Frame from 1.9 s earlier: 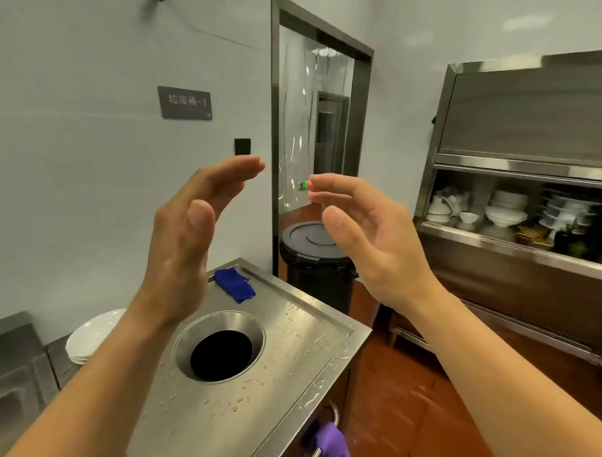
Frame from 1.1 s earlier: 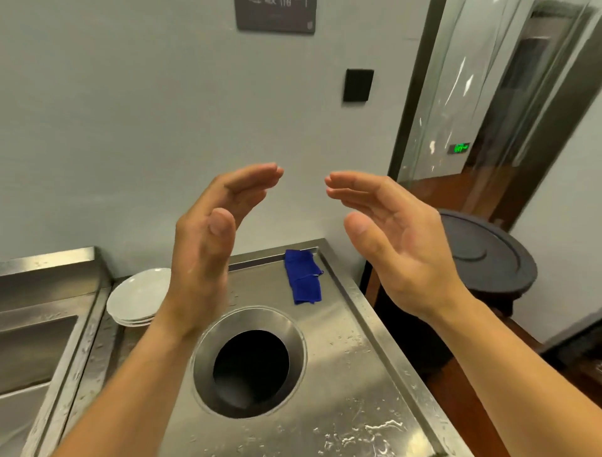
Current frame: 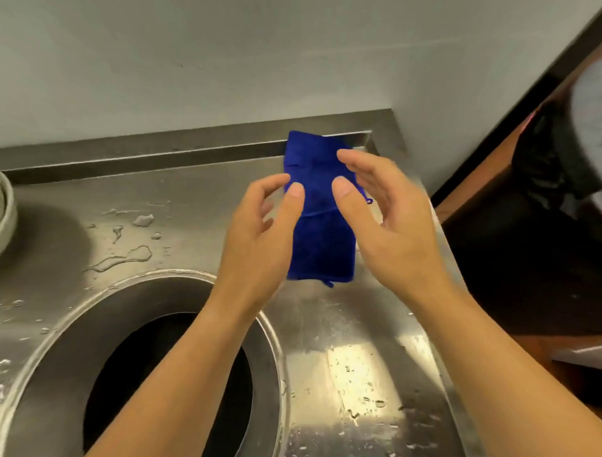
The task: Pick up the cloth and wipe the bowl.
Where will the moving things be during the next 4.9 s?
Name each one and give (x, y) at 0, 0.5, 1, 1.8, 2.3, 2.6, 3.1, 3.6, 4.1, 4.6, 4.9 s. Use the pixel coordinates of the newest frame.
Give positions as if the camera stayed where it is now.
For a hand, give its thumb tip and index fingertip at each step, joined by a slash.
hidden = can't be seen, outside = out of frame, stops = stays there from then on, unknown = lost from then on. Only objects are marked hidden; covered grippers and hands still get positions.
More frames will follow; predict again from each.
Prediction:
blue cloth: (320, 209) (320, 211) hidden hidden outside outside outside hidden hidden hidden hidden
left hand: (294, 182)/(297, 170) (320, 191)/(327, 200) unknown
right hand: (338, 181)/(337, 155) (330, 200)/(324, 173) unknown

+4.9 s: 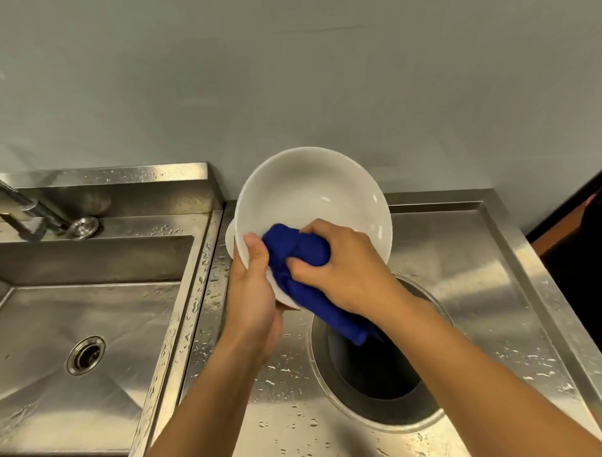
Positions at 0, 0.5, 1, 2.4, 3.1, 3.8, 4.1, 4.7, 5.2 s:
blue cloth: (309, 276) (350, 300) (457, 277) (461, 212) (277, 228) (276, 243) (280, 227) (253, 215) (310, 244)
white bowl: (314, 226) (319, 231) (401, 253) (473, 238) stops
white bowl: (230, 239) (230, 239) (230, 239) (230, 239) (230, 239) (259, 238) (250, 233) (274, 201) (322, 215)
left hand: (249, 235)/(271, 221) (264, 226)/(267, 203) (375, 240)/(377, 233) (400, 186)/(406, 183) (227, 232)/(221, 230) (233, 245)/(226, 231) (225, 241)/(213, 214) (232, 211)/(254, 203) (274, 212)/(299, 209)
right hand: (287, 265)/(293, 246) (332, 278)/(338, 258) (450, 256)/(463, 238) (459, 200)/(468, 185) (270, 217)/(278, 201) (273, 228)/(279, 215) (276, 218)/(282, 204) (244, 206)/(249, 191) (301, 239)/(305, 225)

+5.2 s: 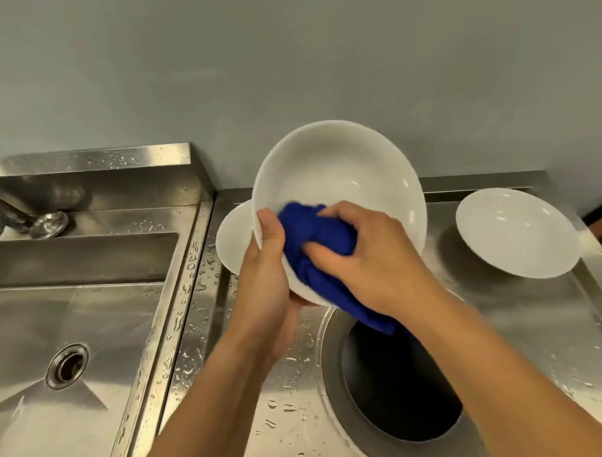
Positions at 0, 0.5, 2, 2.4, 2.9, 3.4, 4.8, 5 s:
blue cloth: (322, 254) (410, 296) (562, 238) (530, 240) (528, 243) (532, 235) (269, 251) (271, 248)
white bowl: (339, 211) (416, 220) (523, 219) (516, 227) (520, 228) (508, 226) hidden hidden
white bowl: (237, 237) (237, 237) (237, 237) (237, 237) (237, 237) (237, 237) (269, 238) (265, 231)
left hand: (268, 211)/(306, 204) (358, 198)/(368, 189) (478, 199)/(488, 194) (475, 209)/(475, 208) (481, 214)/(473, 204) (470, 210)/(458, 197) (251, 270)/(248, 251) (238, 256)/(235, 240)
right hand: (309, 248)/(314, 227) (396, 286)/(393, 258) (563, 223)/(564, 209) (534, 230)/(538, 216) (533, 230)/(535, 216) (533, 224)/(534, 210) (260, 240)/(267, 223) (261, 229)/(268, 214)

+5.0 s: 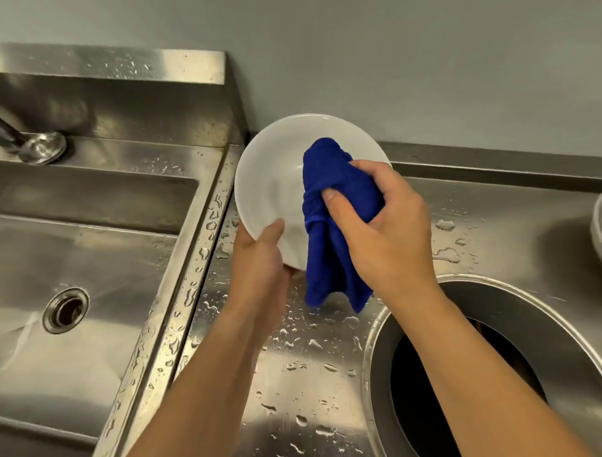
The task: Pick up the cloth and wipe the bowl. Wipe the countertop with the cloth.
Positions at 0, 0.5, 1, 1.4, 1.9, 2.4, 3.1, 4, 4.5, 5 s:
blue cloth: (337, 219) (535, 329) outside outside outside outside outside (473, 238) (452, 232) (379, 212)
white bowl: (312, 192) (550, 176) outside outside outside outside outside stops
left hand: (278, 221)/(275, 199) (500, 128)/(548, 82) unknown
right hand: (328, 188)/(340, 167) (508, 303)/(497, 243) outside outside outside outside outside (510, 218)/(507, 192) (469, 205)/(473, 184) (388, 191)/(391, 167)

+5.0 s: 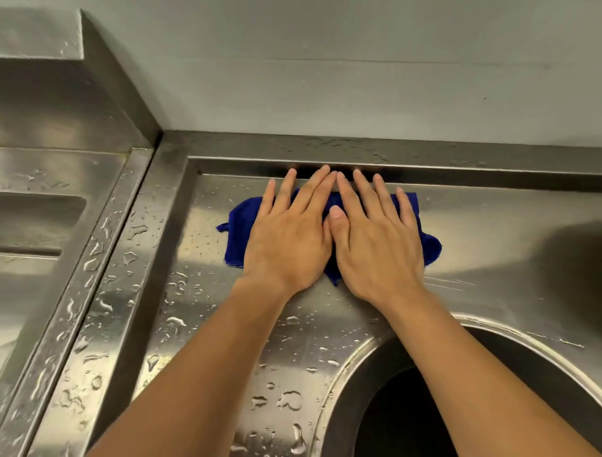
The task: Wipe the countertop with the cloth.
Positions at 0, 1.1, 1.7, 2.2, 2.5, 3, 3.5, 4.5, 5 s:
blue cloth: (331, 232) (233, 362) outside outside outside outside outside outside outside
left hand: (329, 208)/(328, 169) (223, 342)/(226, 283) outside outside outside outside outside outside outside
right hand: (337, 205)/(343, 172) (229, 347)/(245, 292) outside outside outside outside outside outside outside

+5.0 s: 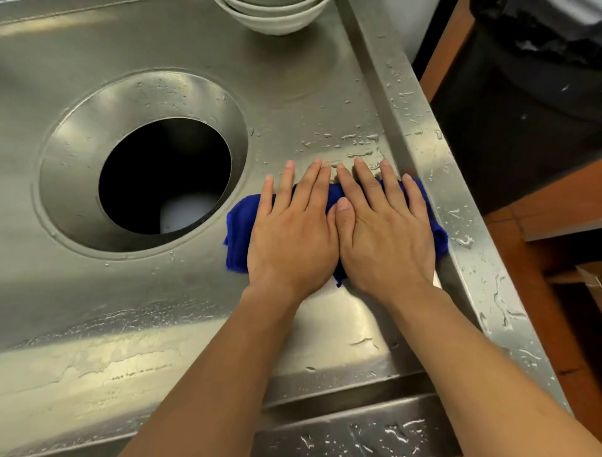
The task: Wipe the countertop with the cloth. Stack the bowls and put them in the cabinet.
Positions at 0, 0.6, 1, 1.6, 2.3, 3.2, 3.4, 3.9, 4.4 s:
blue cloth: (336, 228) (313, 142) (298, 83) (297, 77) (301, 96) (316, 177) (319, 199) (322, 177) (295, 62)
left hand: (336, 201)/(323, 163) (316, 129)/(307, 102) (303, 78)/(297, 60) (299, 75)/(291, 52) (300, 96)/(291, 70) (319, 171)/(309, 139) (324, 189)/(314, 152) (296, 141)/(294, 123) outside
right hand: (345, 199)/(346, 162) (324, 125)/(329, 99) (311, 75)/(318, 55) (307, 65)/(313, 47) (309, 87)/(313, 64) (330, 164)/(334, 137) (336, 186)/(340, 157) (332, 163)/(341, 140) outside

